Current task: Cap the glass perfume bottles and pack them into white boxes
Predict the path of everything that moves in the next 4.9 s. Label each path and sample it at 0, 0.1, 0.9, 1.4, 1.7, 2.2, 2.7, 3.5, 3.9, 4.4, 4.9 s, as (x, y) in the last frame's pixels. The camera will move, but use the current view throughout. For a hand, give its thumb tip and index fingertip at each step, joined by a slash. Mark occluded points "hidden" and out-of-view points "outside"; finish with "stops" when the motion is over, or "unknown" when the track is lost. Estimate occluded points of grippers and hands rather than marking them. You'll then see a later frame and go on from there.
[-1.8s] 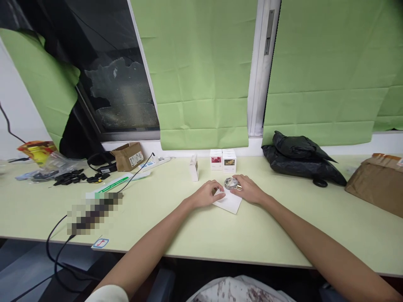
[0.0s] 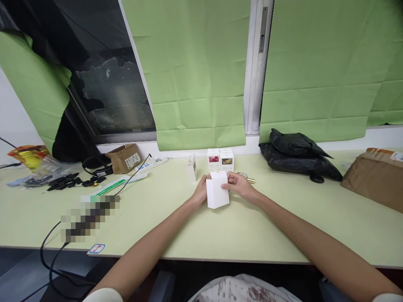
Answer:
white perfume box with yellow picture: (192, 169) (192, 169) (192, 169) (192, 169) (192, 169) (192, 169) (192, 167) (198, 165) (212, 170) stops
plain white cardboard insert: (217, 190) (217, 188) (214, 175) (160, 197) (143, 205) (137, 208) stops
left hand: (212, 174)/(216, 177) (210, 172)/(219, 178) (213, 175)/(215, 174) (163, 194)/(158, 189) (143, 203)/(135, 197) (188, 174)/(176, 163) (202, 172)/(186, 163) (201, 167)/(197, 168) (213, 175)/(213, 173) stops
right hand: (223, 187)/(226, 182) (223, 185)/(227, 181) (223, 181)/(226, 181) (223, 189)/(224, 193) (225, 189)/(225, 193) (240, 183)/(246, 176) (246, 169)/(249, 171) (242, 168)/(240, 164) (225, 178)/(225, 178) (225, 177)/(227, 179) (226, 179)/(224, 171)

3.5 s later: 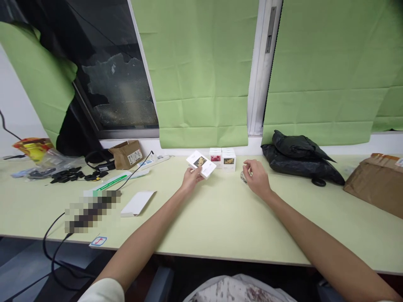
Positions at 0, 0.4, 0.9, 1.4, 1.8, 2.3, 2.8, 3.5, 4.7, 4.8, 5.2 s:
white perfume box with yellow picture: (201, 164) (214, 169) (215, 170) (215, 170) (214, 170) (215, 171) (215, 176) (216, 178) (172, 173) (170, 173) (163, 176)
left hand: (202, 166)/(199, 167) (214, 174)/(214, 172) (215, 175)/(217, 173) (214, 174)/(215, 173) stops
right hand: (243, 169)/(242, 165) (227, 178)/(226, 177) (227, 177)/(228, 179) (228, 179)/(226, 171) (228, 178)/(226, 168) (228, 181)/(227, 170) (224, 183)/(222, 176) (223, 184)/(222, 186) (221, 190)/(222, 193) (221, 189)/(222, 193) (243, 168)/(242, 165)

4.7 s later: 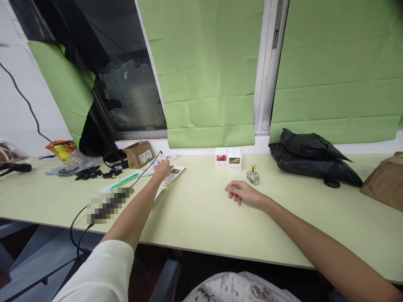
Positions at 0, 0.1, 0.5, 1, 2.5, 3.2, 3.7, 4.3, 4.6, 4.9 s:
white perfume box with yellow picture: (180, 172) (177, 172) (171, 174) stops
round glass perfume bottle with gold top: (253, 176) (253, 176) (250, 171) (252, 173) (262, 169) stops
white perfume box with yellow picture: (235, 160) (235, 160) (235, 160) (235, 160) (235, 160) (235, 160) (232, 160) (225, 183) (226, 180) (227, 181)
right hand: (226, 189)/(227, 192) (226, 188)/(227, 192) (248, 167)/(247, 164) (250, 173)/(254, 166) (263, 169)/(266, 162) (245, 168)/(242, 159) (236, 165)/(232, 156) (233, 179)/(225, 173) (233, 174)/(231, 176) (232, 177)/(230, 175)

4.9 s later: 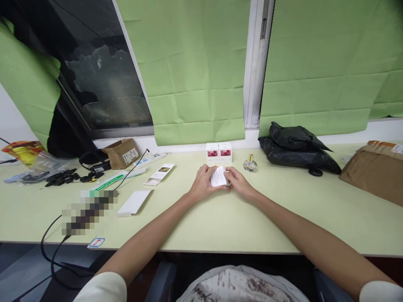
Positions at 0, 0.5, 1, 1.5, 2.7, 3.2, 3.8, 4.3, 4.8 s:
white perfume box with yellow picture: (219, 177) (219, 175) (216, 173) (217, 175) (219, 180) (209, 179) (202, 164) (212, 168) (214, 166)
left hand: (226, 188)/(220, 169) (224, 183)/(218, 168) (222, 182)/(215, 167) (223, 186)/(217, 166) (224, 191)/(223, 172) (214, 189)/(212, 173) (198, 157)/(208, 160) (213, 173)/(217, 167) (214, 170)/(216, 165)
right hand: (224, 173)/(222, 171) (232, 170)/(228, 162) (228, 172)/(226, 174) (225, 174)/(229, 181) (227, 178)/(233, 183) (240, 177)/(244, 179) (228, 170)/(230, 176) (227, 167)/(224, 172) (230, 166)/(227, 170)

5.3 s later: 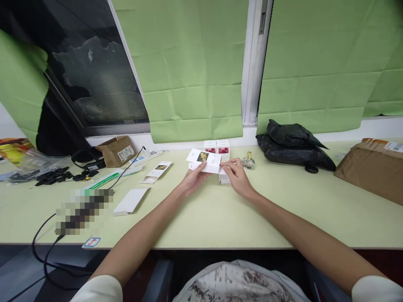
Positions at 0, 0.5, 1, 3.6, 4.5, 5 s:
white perfume box with yellow picture: (205, 160) (204, 163) (211, 165) hidden (152, 167) (152, 167)
right hand: (225, 167)/(220, 167) (224, 167)/(218, 166) (225, 168)/(225, 162) (216, 182)/(214, 182) (236, 167)/(238, 167) (232, 166)/(230, 165)

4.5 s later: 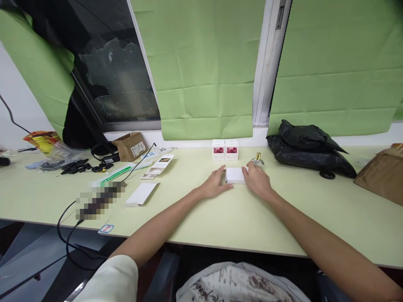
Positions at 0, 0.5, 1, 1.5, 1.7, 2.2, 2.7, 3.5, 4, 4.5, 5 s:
plain white cardboard insert: (236, 175) (233, 183) (228, 182) (210, 162) (215, 164) (219, 175) (219, 171) (161, 165) (148, 187) (155, 187) (150, 185)
left hand: (233, 187)/(226, 165) (230, 192)/(228, 179) (228, 189)/(224, 182) (204, 157)/(204, 158) (205, 157)/(211, 159) (221, 177)/(224, 182) (215, 164)/(227, 173) (158, 162)/(155, 166) (148, 187)/(136, 191) (160, 193)/(152, 181) (158, 191)/(147, 180)
right hand: (244, 168)/(246, 167) (240, 166)/(238, 165) (235, 181)/(230, 170) (233, 179)/(234, 167) (230, 178)/(232, 161) (225, 175)/(229, 168) (228, 171)/(232, 169) (230, 171)/(233, 164) (229, 174)/(229, 169) (228, 175)/(228, 172) (228, 176)/(227, 172)

